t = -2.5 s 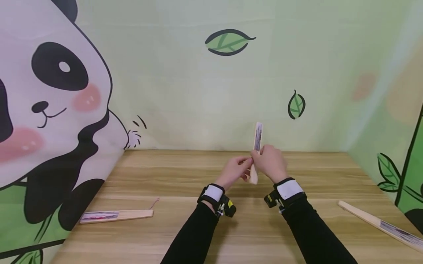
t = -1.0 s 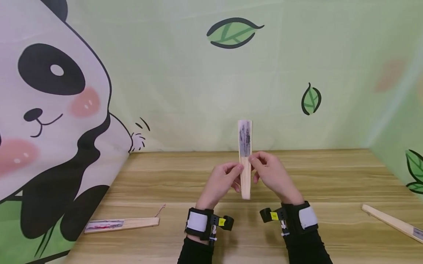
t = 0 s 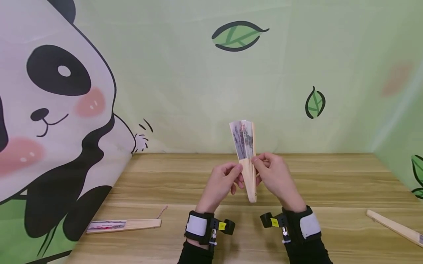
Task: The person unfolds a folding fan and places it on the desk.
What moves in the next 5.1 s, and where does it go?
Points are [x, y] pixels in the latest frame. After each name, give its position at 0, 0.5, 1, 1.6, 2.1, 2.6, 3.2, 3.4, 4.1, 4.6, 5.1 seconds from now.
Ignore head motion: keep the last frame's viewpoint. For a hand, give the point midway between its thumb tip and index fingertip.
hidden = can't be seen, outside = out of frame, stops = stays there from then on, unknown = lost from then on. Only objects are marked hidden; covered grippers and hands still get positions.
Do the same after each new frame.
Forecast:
folding fan with floral print: [246, 158] [248, 157] [250, 155] [251, 154] [251, 156] [250, 155] [250, 153] [250, 151] [249, 145] [249, 143] [250, 140]
left hand: [239, 165] [240, 165] [240, 164] [239, 165] [242, 168] [240, 168] [238, 165] [237, 164] [233, 160] [232, 158] [231, 157]
right hand: [247, 159] [250, 158] [252, 155] [254, 154] [255, 155] [253, 155] [254, 155] [256, 154] [260, 151] [261, 148] [263, 146]

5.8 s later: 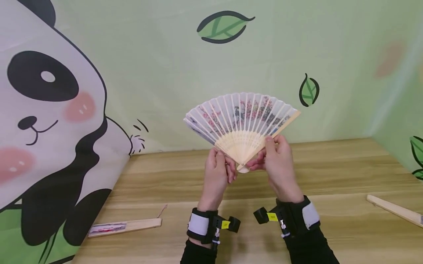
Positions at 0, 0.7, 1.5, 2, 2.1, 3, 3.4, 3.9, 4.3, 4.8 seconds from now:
folding fan with floral print: [242, 131] [241, 126] [240, 120] [238, 118] [238, 118] [216, 125] [194, 134] [178, 153] [172, 165] [174, 175]
left hand: [223, 149] [219, 148] [216, 146] [214, 145] [214, 146] [197, 148] [177, 152] [161, 167] [150, 173] [135, 179]
right hand: [259, 136] [260, 136] [264, 135] [264, 136] [263, 136] [243, 144] [221, 149] [203, 161] [198, 168] [197, 173]

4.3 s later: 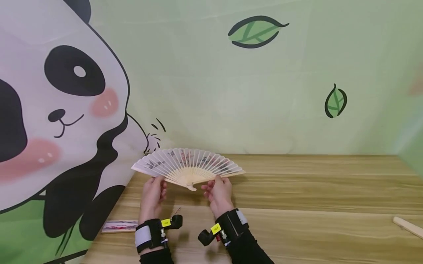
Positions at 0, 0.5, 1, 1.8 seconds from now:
folding fan with floral print: [189, 167] [189, 178] [193, 182] [195, 182]
left hand: [166, 173] [150, 179] [146, 181] [151, 171]
right hand: [214, 173] [213, 178] [213, 181] [226, 179]

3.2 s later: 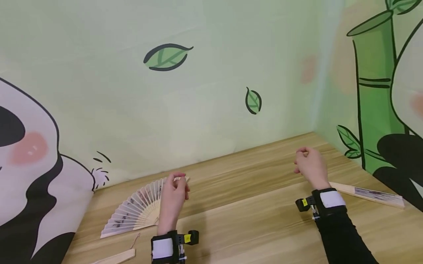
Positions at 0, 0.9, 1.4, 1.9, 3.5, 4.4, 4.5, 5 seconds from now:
folding fan with bird print: [358, 191] [358, 191] [357, 192] [359, 193] [336, 186] [276, 176] [269, 175] [232, 156]
left hand: [185, 172] [253, 172] [263, 179] [263, 179] [261, 179] [250, 179] [245, 178] [216, 168]
right hand: [288, 151] [302, 173] [306, 181] [317, 183] [296, 180] [247, 182] [239, 178] [234, 163]

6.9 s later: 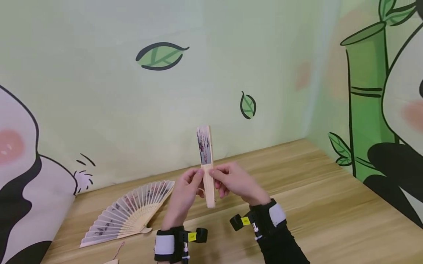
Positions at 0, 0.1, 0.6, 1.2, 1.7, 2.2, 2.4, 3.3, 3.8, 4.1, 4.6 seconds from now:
left hand: [204, 168] [204, 168] [210, 172] [208, 174] [209, 175] [208, 174] [208, 173] [206, 170] stops
right hand: [208, 173] [207, 173] [213, 175] [213, 176] [212, 174] [215, 172] [216, 171] [215, 169] stops

